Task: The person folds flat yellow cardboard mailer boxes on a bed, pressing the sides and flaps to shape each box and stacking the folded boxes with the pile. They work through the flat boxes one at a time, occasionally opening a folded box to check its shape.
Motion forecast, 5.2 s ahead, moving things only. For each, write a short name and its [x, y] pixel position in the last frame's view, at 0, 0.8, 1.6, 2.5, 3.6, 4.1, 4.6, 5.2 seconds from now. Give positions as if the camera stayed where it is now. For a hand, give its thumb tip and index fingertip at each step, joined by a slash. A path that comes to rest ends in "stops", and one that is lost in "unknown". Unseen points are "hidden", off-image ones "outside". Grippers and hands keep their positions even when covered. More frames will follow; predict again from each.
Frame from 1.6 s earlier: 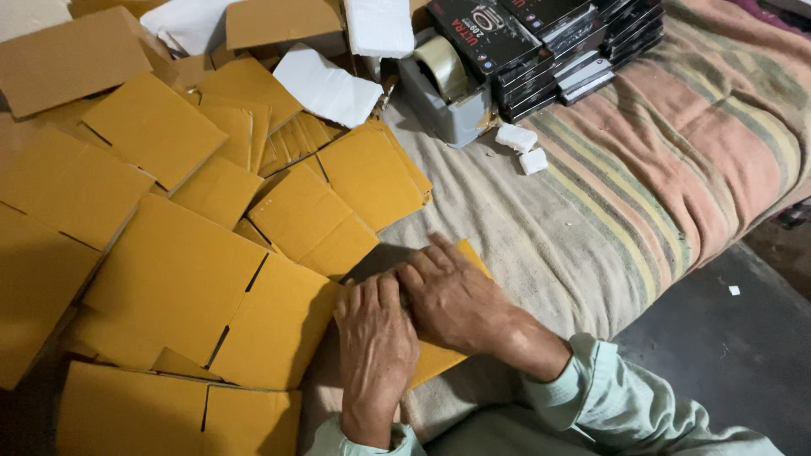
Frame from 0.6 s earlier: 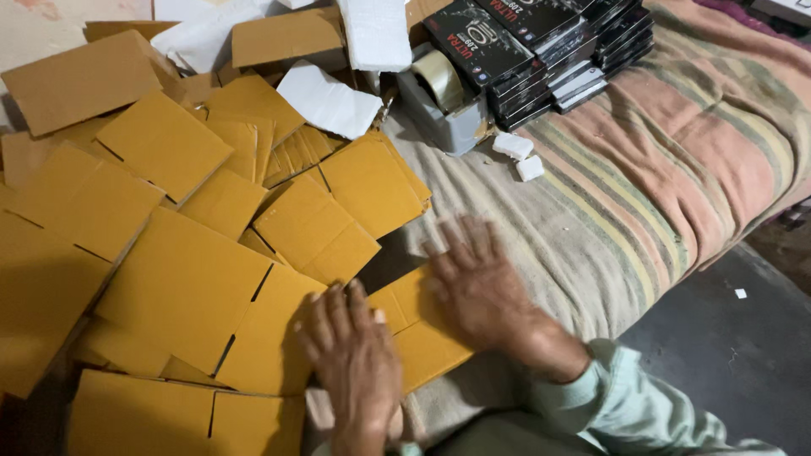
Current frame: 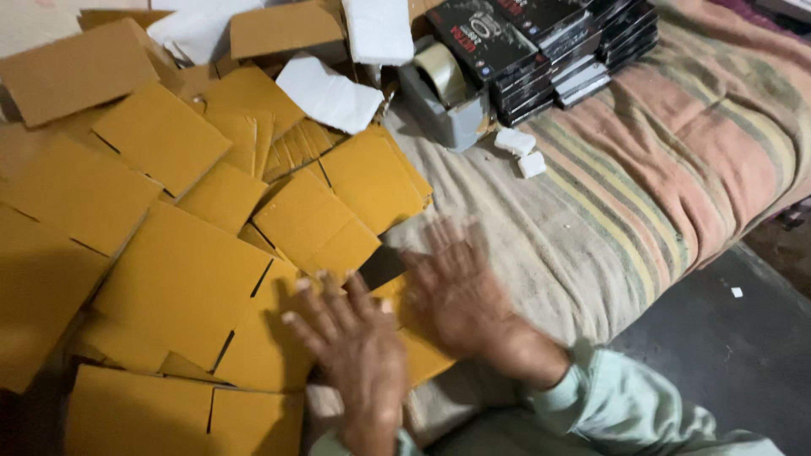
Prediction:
yellow cardboard mailer box: [408, 327] [407, 327] [415, 331] [427, 313] [418, 321] [427, 332] [432, 309] [434, 304]
left hand: [382, 309]/[347, 274] [374, 315]/[334, 284] [384, 317]/[368, 285] [420, 367]/[402, 324] [390, 334]/[341, 300] [399, 370]/[372, 337] [394, 368]/[357, 319] [408, 339]/[347, 305]
right hand: [412, 297]/[411, 246] [416, 288]/[426, 234] [419, 325]/[423, 246] [442, 361]/[422, 312] [431, 301]/[442, 240] [483, 316]/[472, 277] [505, 350]/[469, 307] [493, 288]/[514, 228]

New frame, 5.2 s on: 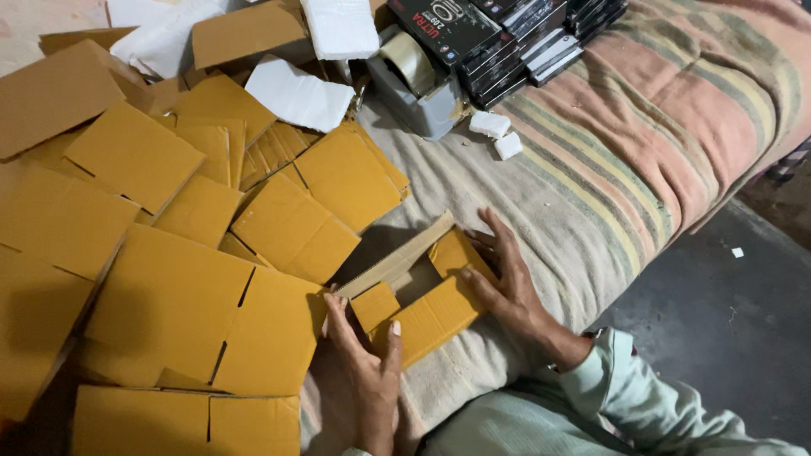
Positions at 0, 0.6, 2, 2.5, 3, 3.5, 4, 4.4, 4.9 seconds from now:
yellow cardboard mailer box: [416, 294] [399, 303] [406, 310] [425, 295] [425, 289] [426, 285] [425, 287] [414, 289] [416, 304]
left hand: [394, 330]/[330, 302] [358, 337]/[340, 297] [377, 327]/[356, 295] [363, 329]/[358, 297] [436, 346]/[394, 281] [444, 344]/[410, 280] [433, 340]/[403, 291] [420, 321]/[381, 288] [376, 274]/[366, 281]
right hand: [473, 272]/[489, 211] [411, 280]/[431, 220] [391, 255]/[416, 250] [392, 372]/[378, 297] [438, 352]/[407, 278] [437, 340]/[418, 272] [430, 341]/[412, 279] [429, 315]/[426, 251] [419, 246]/[437, 239]

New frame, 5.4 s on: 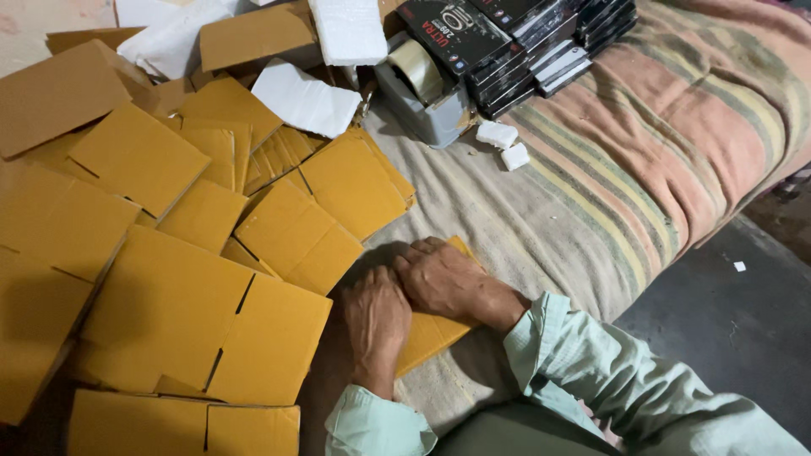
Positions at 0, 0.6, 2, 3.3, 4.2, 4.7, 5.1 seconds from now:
yellow cardboard mailer box: [424, 314] [425, 303] [451, 271] hidden hidden hidden hidden
yellow cardboard mailer box: [185, 427] [185, 427] [185, 427] [333, 345] [405, 312] [405, 322] [388, 328]
left hand: [392, 271]/[382, 273] [447, 369]/[385, 292] [374, 358]/[360, 322] [328, 387]/[346, 378] [310, 404]/[311, 366] [301, 348]/[320, 315] [312, 401]/[306, 345]
right hand: [396, 288]/[402, 268] [429, 367]/[399, 285] [503, 254]/[503, 222] [461, 264]/[466, 231] [489, 266]/[440, 220] [497, 254]/[459, 212] [465, 333]/[436, 290]

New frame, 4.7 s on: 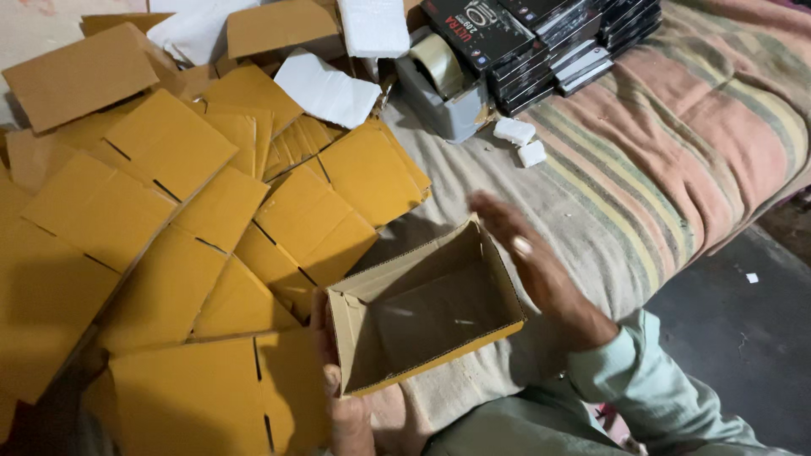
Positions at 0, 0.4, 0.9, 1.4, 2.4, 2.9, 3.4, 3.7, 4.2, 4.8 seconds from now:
yellow cardboard mailer box: [422, 310] [407, 313] [404, 326] [404, 327] [408, 328] [411, 327] [420, 330] [426, 335] [424, 313] [410, 313]
left hand: [317, 332]/[335, 302] [331, 380]/[325, 327] [370, 328]/[339, 303] [380, 341]/[379, 311] [377, 337]/[355, 295] [375, 319]/[348, 289] [386, 334]/[334, 302] [390, 348]/[354, 312] [429, 374]/[335, 336] [383, 363]/[340, 314]
right hand: [518, 245]/[480, 204] [484, 321]/[457, 278] [457, 309]/[446, 272] [422, 329]/[432, 261] [433, 298]/[431, 244] [439, 289]/[435, 234] [462, 292]/[475, 230] [468, 312]/[484, 250] [506, 356]/[490, 299] [478, 331]/[474, 236]

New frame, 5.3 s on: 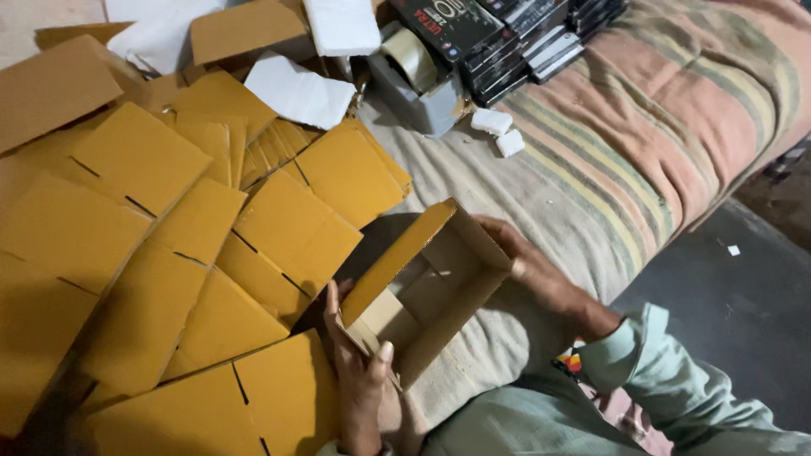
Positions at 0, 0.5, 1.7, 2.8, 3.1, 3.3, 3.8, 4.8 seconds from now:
yellow cardboard mailer box: [421, 294] [430, 323] [402, 288] [400, 295] [417, 287] [421, 287] stops
left hand: [391, 340]/[329, 283] [357, 353]/[321, 296] [327, 344]/[369, 287] [373, 325]/[351, 285] [365, 327]/[347, 297] [358, 329]/[341, 297] [360, 333]/[344, 302] [430, 282]/[394, 244]
right hand: [515, 273]/[476, 220] [502, 266]/[480, 243] [430, 269]/[403, 229] [411, 268]/[412, 219] [372, 322]/[368, 291] [364, 312]/[374, 303] [362, 311]/[369, 301] [426, 252]/[430, 215]

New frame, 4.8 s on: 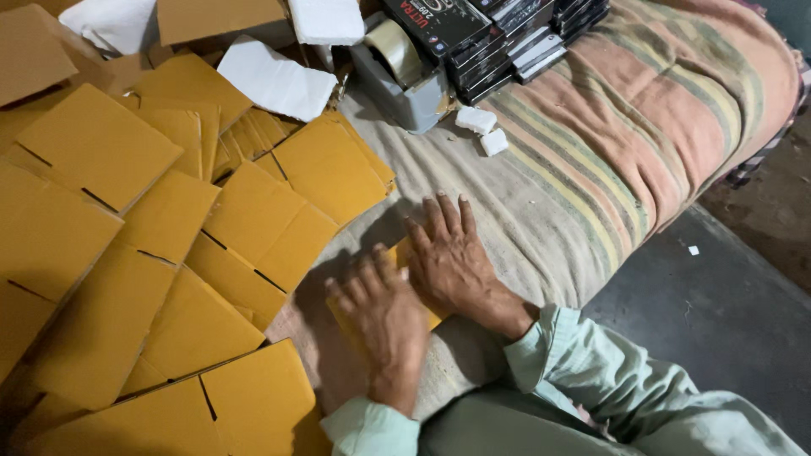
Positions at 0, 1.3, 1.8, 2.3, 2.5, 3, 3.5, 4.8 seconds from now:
yellow cardboard mailer box: [408, 289] [373, 319] [367, 301] [370, 291] [369, 290] [369, 292] [367, 291] [371, 298]
left hand: [412, 282]/[376, 243] [416, 348]/[357, 284] [399, 341]/[330, 291] [401, 340]/[339, 284] [400, 332]/[328, 288] [383, 348]/[339, 297] [379, 351]/[333, 305] [335, 261]/[327, 273]
right hand: [408, 251]/[412, 214] [388, 294]/[385, 252] [405, 332]/[391, 261] [399, 338]/[370, 270] [412, 324]/[392, 252] [412, 310]/[384, 264] [388, 339]/[360, 278] [349, 253]/[369, 253]

